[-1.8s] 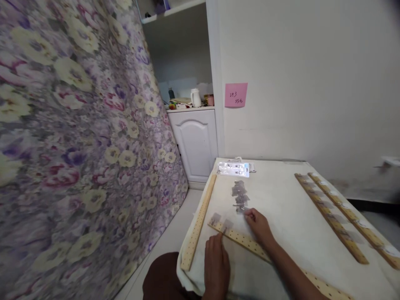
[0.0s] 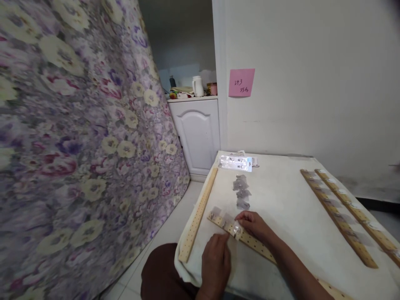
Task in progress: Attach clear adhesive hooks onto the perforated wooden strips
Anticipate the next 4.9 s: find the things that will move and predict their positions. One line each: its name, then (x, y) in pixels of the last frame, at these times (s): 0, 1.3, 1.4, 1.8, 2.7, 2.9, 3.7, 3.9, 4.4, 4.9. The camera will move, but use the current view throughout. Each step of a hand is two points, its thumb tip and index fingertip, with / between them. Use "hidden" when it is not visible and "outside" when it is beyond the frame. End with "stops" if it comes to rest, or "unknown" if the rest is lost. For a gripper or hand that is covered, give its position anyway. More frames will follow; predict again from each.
clear adhesive hook: (237, 227) (238, 229) (239, 229) (239, 229) (238, 229) (239, 229) (238, 229) (239, 229) (239, 230) (234, 213)
right hand: (239, 222)/(237, 222) (243, 222)/(239, 224) (243, 222)/(239, 224) (243, 222)/(239, 224) (240, 224)/(239, 224) (240, 224)/(239, 224) (238, 230)/(238, 224) (238, 231)/(237, 223) (239, 226)/(237, 217) (267, 259)/(264, 247)

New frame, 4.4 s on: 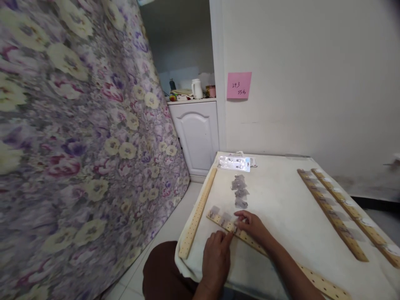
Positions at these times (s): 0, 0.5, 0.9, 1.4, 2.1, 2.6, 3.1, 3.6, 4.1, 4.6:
perforated wooden strip: (256, 247) (261, 245) (257, 238) (251, 232) stops
clear adhesive hook: (238, 227) (232, 211) stops
clear adhesive hook: hidden (241, 203) (241, 203) (241, 203) (243, 202) (245, 216) (238, 236) (242, 235) (243, 224) (243, 218)
left hand: (226, 245)/(234, 232) (222, 246)/(230, 232) (223, 243)/(228, 234) (223, 242)/(229, 234) (222, 243)/(229, 236) (224, 242)/(230, 237) (236, 236)/(240, 243) (241, 235)/(239, 250) (237, 226)/(238, 236) (233, 232)/(239, 226)
right hand: (237, 224)/(235, 216) (264, 254)/(261, 243) (261, 245)/(260, 240) (252, 232)/(253, 228) (250, 203)/(249, 205) (252, 219)/(251, 219) (242, 238)/(245, 240) (246, 229)/(246, 229) (246, 217)/(251, 223) (245, 214)/(249, 222)

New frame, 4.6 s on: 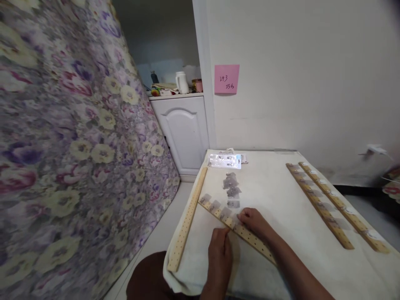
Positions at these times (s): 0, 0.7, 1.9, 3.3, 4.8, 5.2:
left hand: (227, 238)/(233, 230) (228, 245)/(233, 230) stops
right hand: (239, 216)/(243, 223) (241, 217)/(245, 223) (240, 218)/(244, 223) (238, 217)/(243, 222) (236, 206)/(238, 202) (240, 205)/(241, 204)

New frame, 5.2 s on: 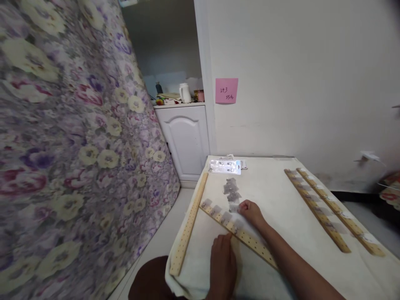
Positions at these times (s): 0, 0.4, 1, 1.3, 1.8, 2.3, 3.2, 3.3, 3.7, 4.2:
clear adhesive hook: (235, 208) (256, 221) (252, 237) stops
left hand: (228, 249)/(234, 238) (230, 247)/(234, 243) (240, 265)/(247, 247) (242, 263)/(250, 246) stops
right hand: (240, 210)/(241, 209) (259, 216)/(260, 220) (253, 229)/(252, 233) (253, 229)/(251, 233) (254, 230)/(252, 233) (254, 230)/(252, 234) (252, 234)/(253, 235) stops

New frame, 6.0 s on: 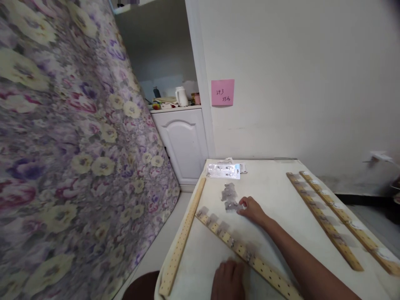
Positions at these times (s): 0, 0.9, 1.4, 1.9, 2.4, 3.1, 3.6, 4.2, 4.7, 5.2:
clear adhesive hook: (234, 207) (285, 268) (280, 272) (275, 266) (273, 267) stops
right hand: (240, 212)/(241, 206) (290, 281)/(287, 265) (281, 267)/(283, 272) (274, 258)/(269, 257) (274, 260)/(268, 259) (275, 261)/(268, 257) (275, 261)/(269, 258) (273, 265)/(267, 256) (272, 266)/(267, 256) (271, 269)/(268, 257)

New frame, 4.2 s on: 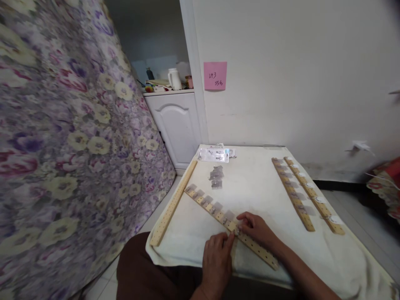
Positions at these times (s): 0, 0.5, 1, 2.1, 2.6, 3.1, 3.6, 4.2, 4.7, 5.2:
clear adhesive hook: hidden hidden (216, 184) (216, 184) (215, 183) (239, 197) (257, 214) (263, 253) (261, 248) (262, 248)
left hand: (223, 255)/(235, 233) (223, 255)/(236, 233) (223, 255)/(236, 232) (217, 244)/(225, 239) unknown
right hand: (241, 227)/(238, 222) (241, 228)/(238, 221) (240, 230)/(239, 222) (239, 200)/(239, 201) (216, 187)/(215, 184) (241, 199)/(243, 199) (263, 219)/(265, 219) (274, 251)/(270, 255) (269, 247)/(264, 240) (268, 242)/(266, 241)

